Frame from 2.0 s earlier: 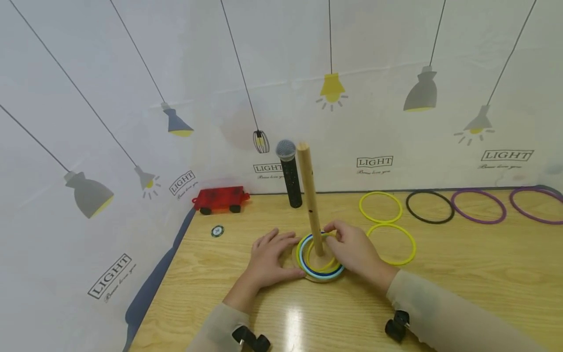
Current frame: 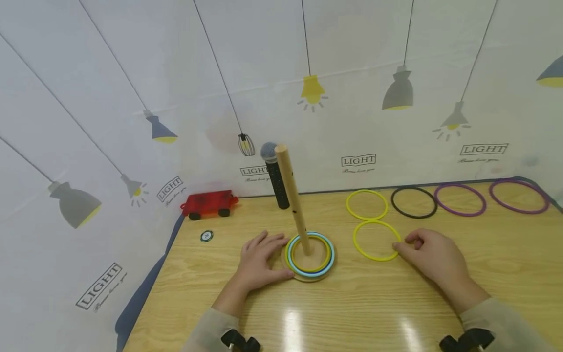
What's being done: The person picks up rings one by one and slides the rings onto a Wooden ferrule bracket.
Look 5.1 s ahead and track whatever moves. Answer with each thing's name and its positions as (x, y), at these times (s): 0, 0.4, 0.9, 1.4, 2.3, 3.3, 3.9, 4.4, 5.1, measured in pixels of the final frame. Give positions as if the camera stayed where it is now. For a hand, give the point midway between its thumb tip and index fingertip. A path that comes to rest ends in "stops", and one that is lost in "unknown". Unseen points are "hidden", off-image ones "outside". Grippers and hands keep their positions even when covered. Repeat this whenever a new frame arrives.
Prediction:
yellow plastic ring: (377, 241) (384, 251) (398, 266) (396, 266) (390, 282) (392, 256) (392, 256) (393, 256) (391, 250)
right hand: (394, 240) (398, 242) (398, 245) (400, 245) (388, 250) (401, 234) (393, 230) (395, 230) (396, 226)

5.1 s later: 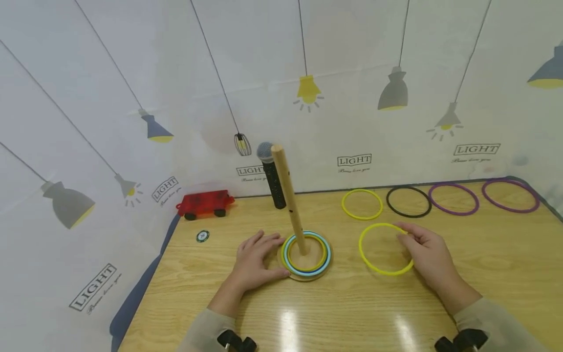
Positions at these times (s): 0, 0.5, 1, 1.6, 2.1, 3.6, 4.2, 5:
yellow plastic ring: (386, 249) (377, 246) (365, 232) (349, 202) (329, 180) (298, 171) (296, 192) (304, 234)
right hand: (391, 225) (382, 219) (369, 208) (352, 177) (337, 153) (309, 151) (306, 171) (311, 211)

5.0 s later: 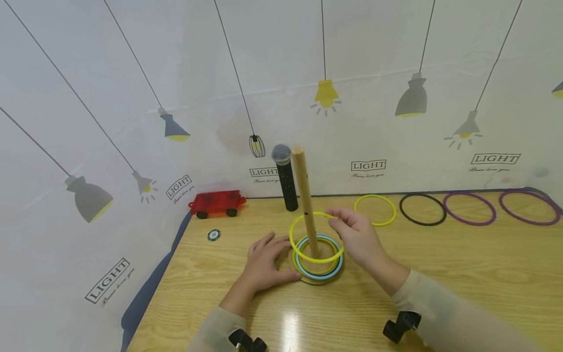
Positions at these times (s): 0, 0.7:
yellow plastic ring: (317, 238) (320, 256)
right hand: (325, 214) (329, 229)

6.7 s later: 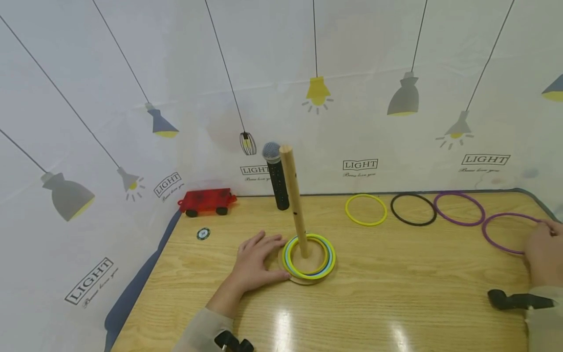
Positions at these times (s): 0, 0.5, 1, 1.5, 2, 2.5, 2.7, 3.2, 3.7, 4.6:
purple plastic ring: hidden hidden (510, 230) (479, 229) (438, 225) (395, 220) (383, 220) (361, 205) (346, 183) (321, 165)

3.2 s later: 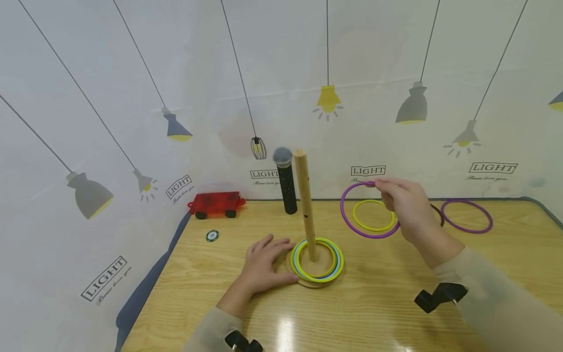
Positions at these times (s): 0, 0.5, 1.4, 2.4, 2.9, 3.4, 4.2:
purple plastic ring: (370, 209) (356, 186) (332, 168) (311, 199) (316, 219) (320, 237) (318, 258)
right hand: (369, 181) (357, 162) (334, 138) (311, 168) (315, 190) (319, 208) (320, 228)

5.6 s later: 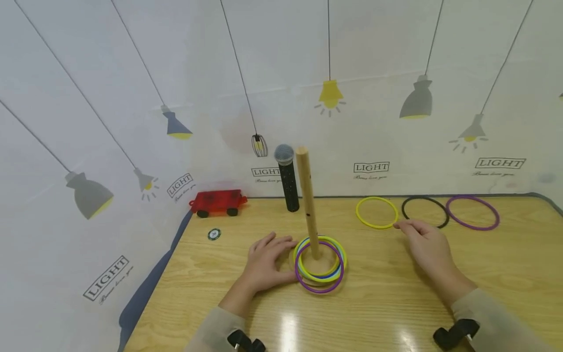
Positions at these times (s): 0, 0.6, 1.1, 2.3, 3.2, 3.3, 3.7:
purple plastic ring: (472, 212) (472, 212) (476, 215) (479, 242) (480, 242) (480, 240) (474, 234)
right hand: (393, 220) (473, 218) (478, 226) (504, 244) (505, 240) (504, 239) (492, 223)

